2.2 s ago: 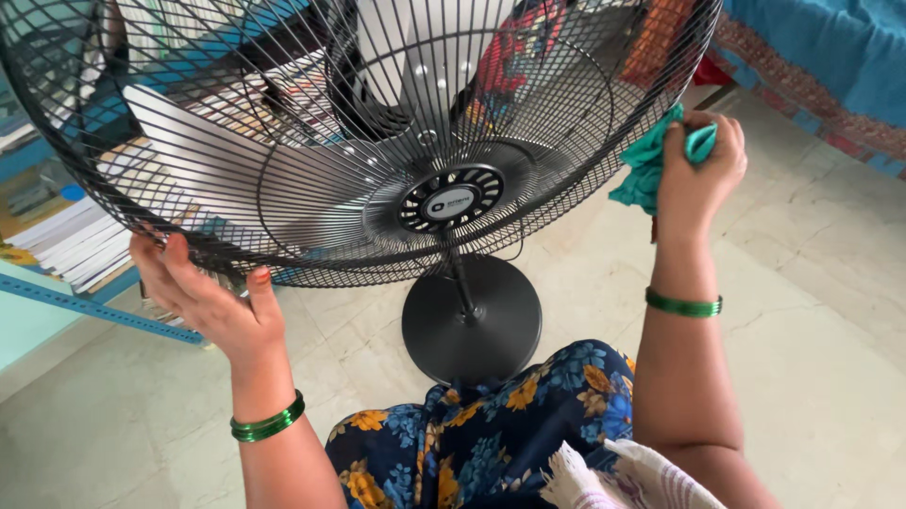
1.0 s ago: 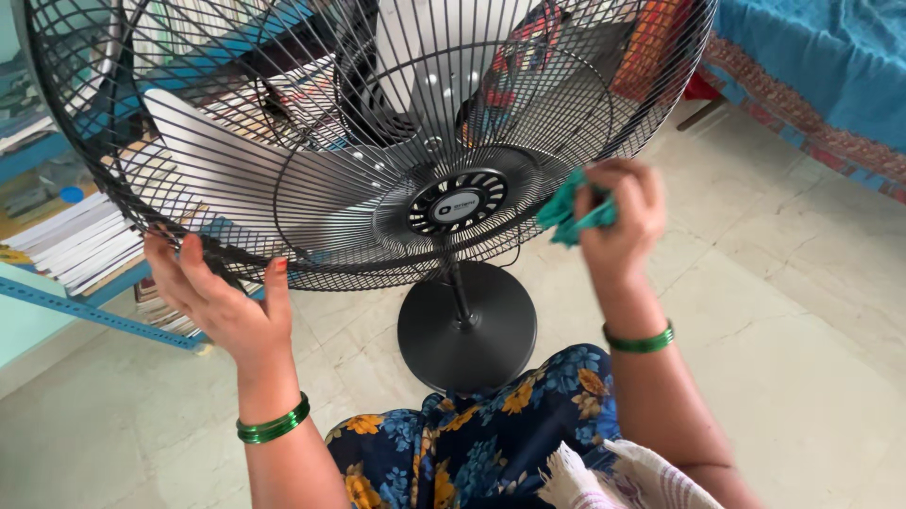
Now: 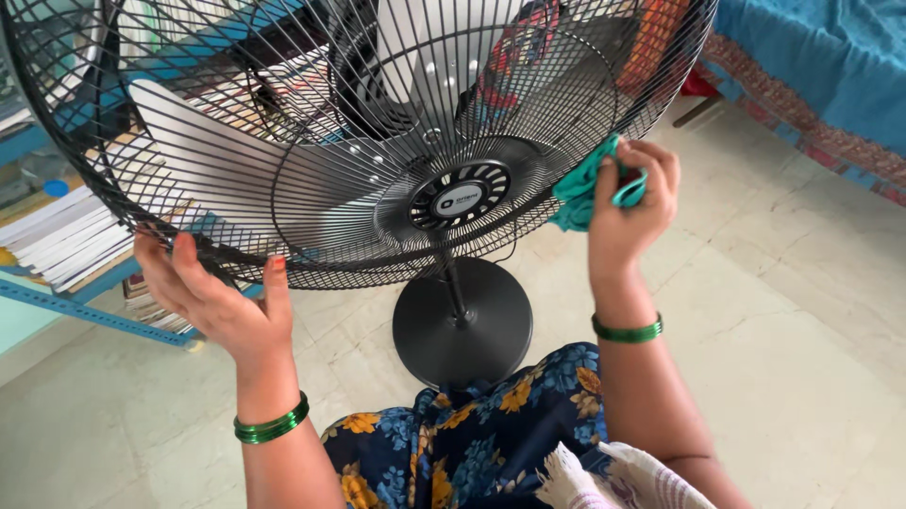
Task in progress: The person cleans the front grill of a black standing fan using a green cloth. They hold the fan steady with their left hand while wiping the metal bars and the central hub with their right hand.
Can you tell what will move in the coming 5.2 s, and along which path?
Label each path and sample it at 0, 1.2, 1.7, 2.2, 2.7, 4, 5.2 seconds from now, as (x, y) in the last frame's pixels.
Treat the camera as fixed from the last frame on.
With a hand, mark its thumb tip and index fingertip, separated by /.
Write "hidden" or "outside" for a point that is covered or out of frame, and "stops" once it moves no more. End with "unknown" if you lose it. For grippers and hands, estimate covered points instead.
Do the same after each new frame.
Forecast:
green cloth: (592, 187) (534, 222) (671, 146) (598, 180) (498, 228) (616, 159) (633, 145)
left hand: (281, 256)/(178, 233) (279, 258)/(176, 236) (246, 251)/(148, 219) (248, 251)/(141, 227) (253, 251)/(142, 223) (268, 255)/(148, 230) (270, 260)/(156, 234)
right hand: (611, 158)/(622, 153) (546, 203)/(547, 188) (695, 118)/(713, 107) (619, 157)/(630, 154) (497, 221)/(495, 200) (638, 142)/(642, 119) (658, 122)/(660, 111)

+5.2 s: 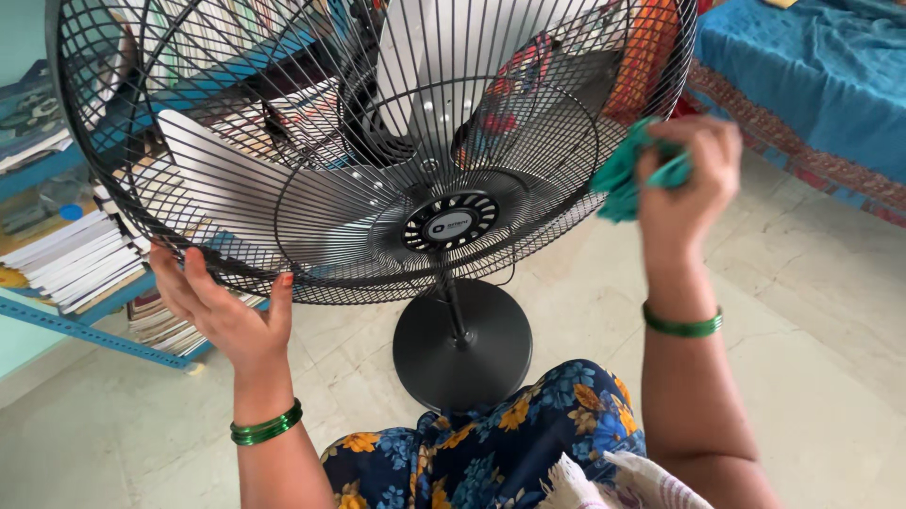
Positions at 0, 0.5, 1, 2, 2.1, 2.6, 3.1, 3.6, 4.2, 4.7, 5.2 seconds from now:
green cloth: (633, 171) (630, 155) (535, 218) (676, 135) (668, 139) (607, 180) (590, 194) (518, 247) (667, 102) (594, 158) (594, 163)
left hand: (289, 275)/(185, 249) (293, 273)/(188, 247) (292, 271)/(189, 247) (293, 273)/(189, 248) (294, 274)/(191, 248) (303, 274)/(188, 248) (301, 277)/(191, 249) (301, 277)/(193, 250) (300, 279)/(196, 250) (293, 276)/(187, 253) (275, 288)/(202, 256)
right hand: (655, 151)/(657, 141) (652, 131)/(656, 115) (539, 217)/(539, 191) (701, 117)/(705, 96) (694, 123)/(696, 103) (621, 162)/(621, 144) (603, 171)/(608, 161) (515, 244)/(507, 229) (686, 66)/(693, 43) (607, 136)/(611, 123) (605, 137)/(610, 126)

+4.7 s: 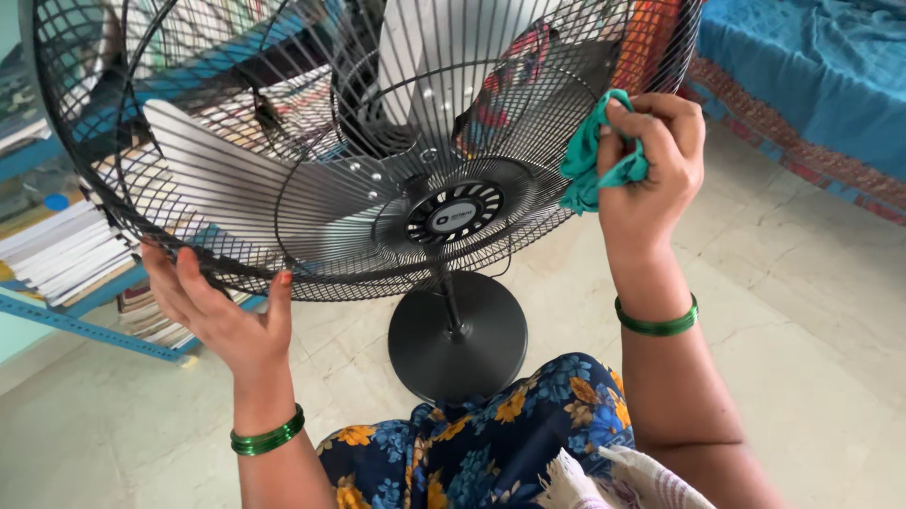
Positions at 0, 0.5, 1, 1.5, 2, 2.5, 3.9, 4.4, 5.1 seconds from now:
green cloth: (597, 153) (597, 158) (591, 164) (591, 169) (586, 173) (585, 176) (625, 112) (559, 182) (624, 107)
left hand: (289, 271)/(180, 246) (271, 283)/(196, 249) (253, 298)/(217, 280) (325, 258)/(249, 235) (305, 246)/(253, 232) (293, 244)/(243, 237) (308, 249)/(223, 235) (303, 249)/(220, 231) (299, 246)/(213, 231)
right hand: (611, 130)/(616, 117) (609, 132)/(615, 120) (600, 137)/(603, 126) (605, 146)/(604, 137) (598, 146)/(601, 143) (596, 149)/(598, 146) (606, 91)/(646, 65) (548, 171)/(549, 151) (645, 88)/(638, 60)

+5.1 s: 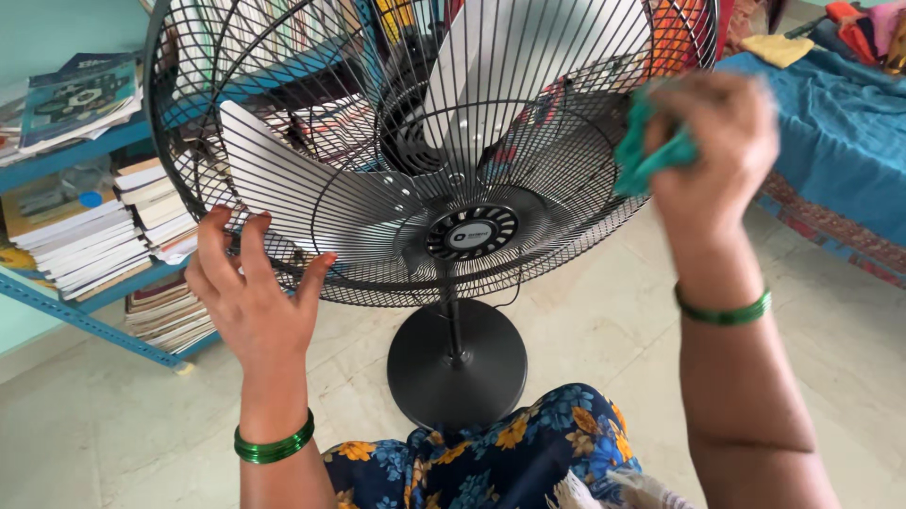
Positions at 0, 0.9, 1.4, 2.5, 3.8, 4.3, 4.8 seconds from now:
green cloth: (647, 144) (684, 96) (603, 153) (635, 123) (563, 191) (570, 225) (630, 85)
left hand: (337, 248)/(263, 227) (344, 250)/(266, 231) (348, 250)/(274, 235) (346, 258)/(280, 239) stops
right hand: (666, 129)/(662, 105) (710, 83)/(714, 53) (614, 133)/(616, 121) (653, 100)/(666, 85) (572, 184)/(576, 148) (578, 219)/(576, 186) (652, 76)/(664, 30)

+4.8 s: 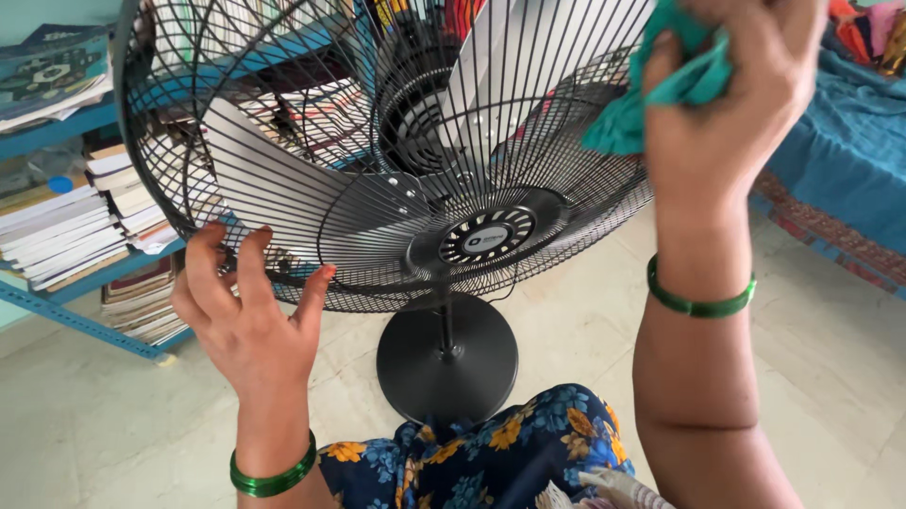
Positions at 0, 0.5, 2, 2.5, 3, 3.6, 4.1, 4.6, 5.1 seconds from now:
green cloth: (655, 82) (592, 157) (638, 130) (584, 137) (555, 191) (517, 256) (674, 172) (600, 182) (554, 239)
right hand: (680, 73)/(699, 23) (597, 138)/(603, 108) (650, 116)/(653, 66) (587, 130)/(585, 82) (551, 185)/(555, 143) (517, 251)/(512, 217) (681, 160)/(701, 121) (605, 160)/(616, 140) (550, 230)/(555, 204)

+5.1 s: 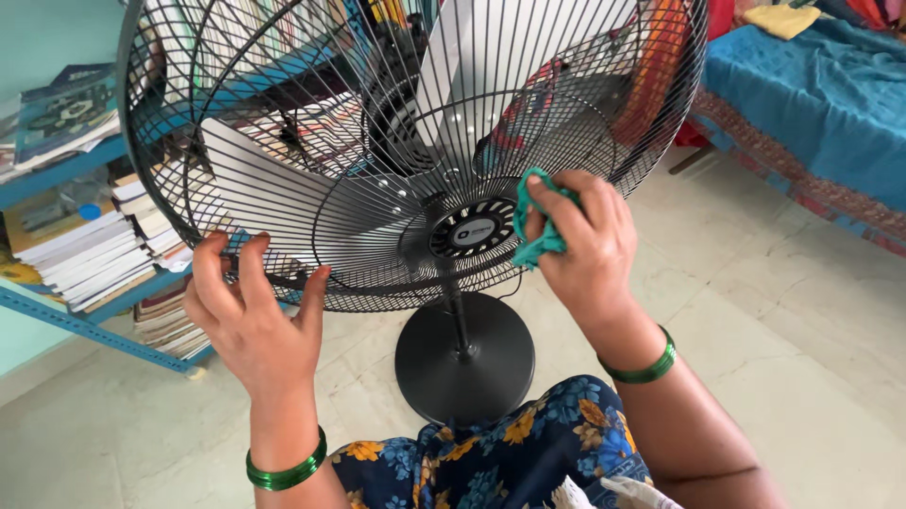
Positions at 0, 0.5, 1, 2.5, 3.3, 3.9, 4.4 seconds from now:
green cloth: (537, 221) (604, 157) (590, 125) (605, 39) (511, 206) (533, 183) (538, 44)
right hand: (533, 212)/(534, 186) (610, 131)/(617, 115) (597, 100)/(607, 72) (633, 0)/outside (510, 191)/(506, 165) (539, 160)/(534, 127) (558, 18)/outside

